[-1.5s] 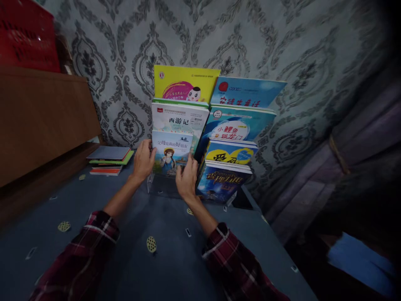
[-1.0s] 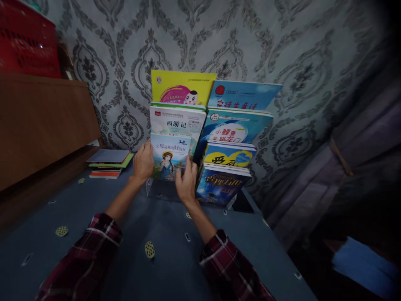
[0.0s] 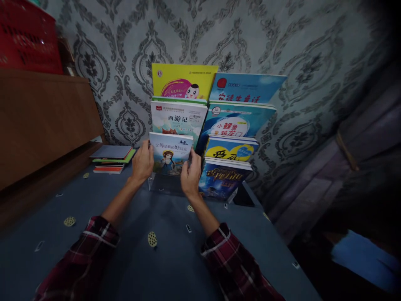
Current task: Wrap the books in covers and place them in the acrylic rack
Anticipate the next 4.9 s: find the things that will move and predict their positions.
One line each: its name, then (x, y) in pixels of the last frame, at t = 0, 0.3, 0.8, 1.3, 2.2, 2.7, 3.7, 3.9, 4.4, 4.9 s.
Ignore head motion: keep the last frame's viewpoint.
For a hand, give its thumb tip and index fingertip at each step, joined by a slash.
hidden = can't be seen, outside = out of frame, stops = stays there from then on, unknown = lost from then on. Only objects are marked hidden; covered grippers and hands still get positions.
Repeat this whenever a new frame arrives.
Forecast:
plain gray-blue notebook: (112, 151) (112, 151) (112, 151) (111, 151) (111, 153) (112, 153) (106, 160) (107, 162) (105, 178) (112, 192)
left hand: (151, 146)/(151, 142) (149, 152)/(151, 153) (141, 162)/(142, 154) (123, 157)/(121, 153) (119, 165)/(118, 162) (115, 163)/(116, 164) (109, 171)/(116, 162) (106, 176)/(114, 166) (99, 192)/(112, 183) (103, 193)/(109, 185)
right hand: (187, 162)/(189, 146) (187, 165)/(189, 148) (182, 180)/(190, 162) (162, 210)/(152, 200) (161, 211)/(152, 212) stops

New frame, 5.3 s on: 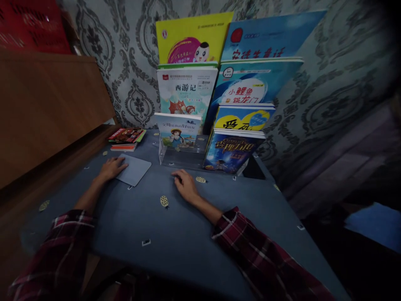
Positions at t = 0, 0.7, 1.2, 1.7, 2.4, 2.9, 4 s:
plain gray-blue notebook: (131, 170) (155, 184) (182, 197) (189, 201) stops
left hand: (127, 164)/(124, 159) (146, 178)/(143, 172) (169, 190)/(169, 182) (174, 191)/(175, 187) (174, 193)/(175, 187) (175, 193)/(176, 188) (206, 229)/(231, 240)
right hand: (175, 179)/(168, 176) (185, 187)/(177, 183) (188, 195)/(180, 192) (179, 200)/(174, 188) (202, 204)/(202, 187) (209, 200)/(204, 186) (220, 193)/(213, 186)

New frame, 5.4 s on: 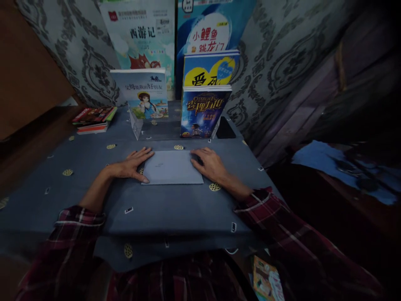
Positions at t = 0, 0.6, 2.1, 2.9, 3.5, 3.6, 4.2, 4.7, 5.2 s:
plain gray-blue notebook: (171, 167) (175, 168) (172, 161) (175, 172) (175, 174) (175, 175) (176, 173) (176, 171) (176, 169)
left hand: (149, 181)/(154, 153) (157, 187)/(166, 164) (165, 161)/(163, 159) (165, 165)/(165, 153) (177, 164)/(178, 154) (176, 165)/(177, 155) (177, 164)/(178, 154) (185, 177)/(195, 173) (187, 191)/(201, 189)
right hand: (192, 159)/(189, 154) (191, 161)/(187, 155) (187, 158)/(183, 154) (188, 169)/(183, 154) (185, 159)/(176, 149) (179, 161)/(166, 149) (189, 153)/(182, 148) stops

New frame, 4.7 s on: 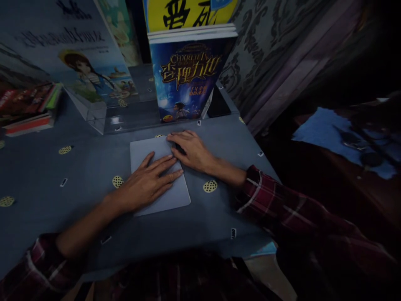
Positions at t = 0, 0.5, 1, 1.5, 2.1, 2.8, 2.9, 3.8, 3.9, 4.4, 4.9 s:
plain gray-blue notebook: (159, 174) (159, 172) (159, 173) (157, 175) (155, 175) (160, 176) (159, 175) (126, 178) (127, 182) stops
left hand: (171, 184)/(183, 173) (176, 202)/(192, 195) (149, 187)/(162, 171) (142, 192)/(153, 170) (142, 190)/(149, 164) (138, 168)/(142, 149) (138, 167)/(142, 149) (155, 175)/(159, 161) (160, 184)/(163, 166) (166, 193)/(165, 171) (169, 183)/(166, 165)
right hand: (172, 148)/(164, 140) (173, 149)/(164, 142) (172, 151)/(164, 146) (148, 240)/(131, 233) (172, 230)/(151, 213) (163, 153)/(157, 142) (168, 149)/(161, 139) (165, 155)/(154, 150) (164, 155)/(154, 150) (159, 162)/(148, 156) (159, 161)/(149, 157)

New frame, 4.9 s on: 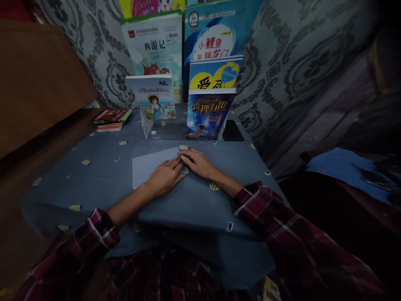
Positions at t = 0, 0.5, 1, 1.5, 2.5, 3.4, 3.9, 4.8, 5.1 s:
plain gray-blue notebook: (158, 167) (160, 165) (161, 162) (162, 167) (163, 150) (160, 137) (160, 129) (157, 95) (155, 78)
left hand: (185, 174)/(185, 164) (162, 179)/(161, 171) (159, 166)/(157, 173) (160, 163)/(160, 157) (160, 135)/(159, 140) (145, 139)/(144, 140) (147, 133)/(147, 133) (143, 103)/(144, 102) (140, 89)/(140, 87)
right hand: (181, 157)/(175, 155) (181, 159)/(175, 157) (183, 152)/(178, 159) (180, 161)/(177, 161) (178, 146)/(179, 152) (171, 145)/(170, 147) (171, 134)/(172, 137) (169, 102)/(169, 104) (169, 88)/(169, 86)

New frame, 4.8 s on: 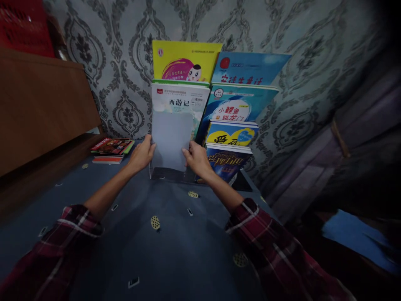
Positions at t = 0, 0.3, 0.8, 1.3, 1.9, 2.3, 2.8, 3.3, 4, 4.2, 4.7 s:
plain gray-blue notebook: (171, 140) (171, 125) (172, 129) (173, 139) (172, 141) stops
left hand: (154, 146)/(154, 144) (154, 132)/(154, 129) (156, 136)/(155, 135) (158, 142)/(155, 141) (157, 142)/(153, 138) (157, 140)/(153, 137) (156, 140)/(152, 136) (156, 140)/(153, 136) (155, 142)/(152, 137) (155, 143)/(151, 138) (145, 153)/(144, 148)
right hand: (183, 150)/(183, 151) (184, 136)/(183, 134) (186, 142)/(184, 141) (185, 149)/(185, 145) (187, 150)/(186, 147) (190, 152)/(187, 147) (188, 152)/(187, 145) (189, 151)/(187, 144) (187, 152)/(186, 147) (188, 153)/(186, 148) (186, 161)/(189, 149)

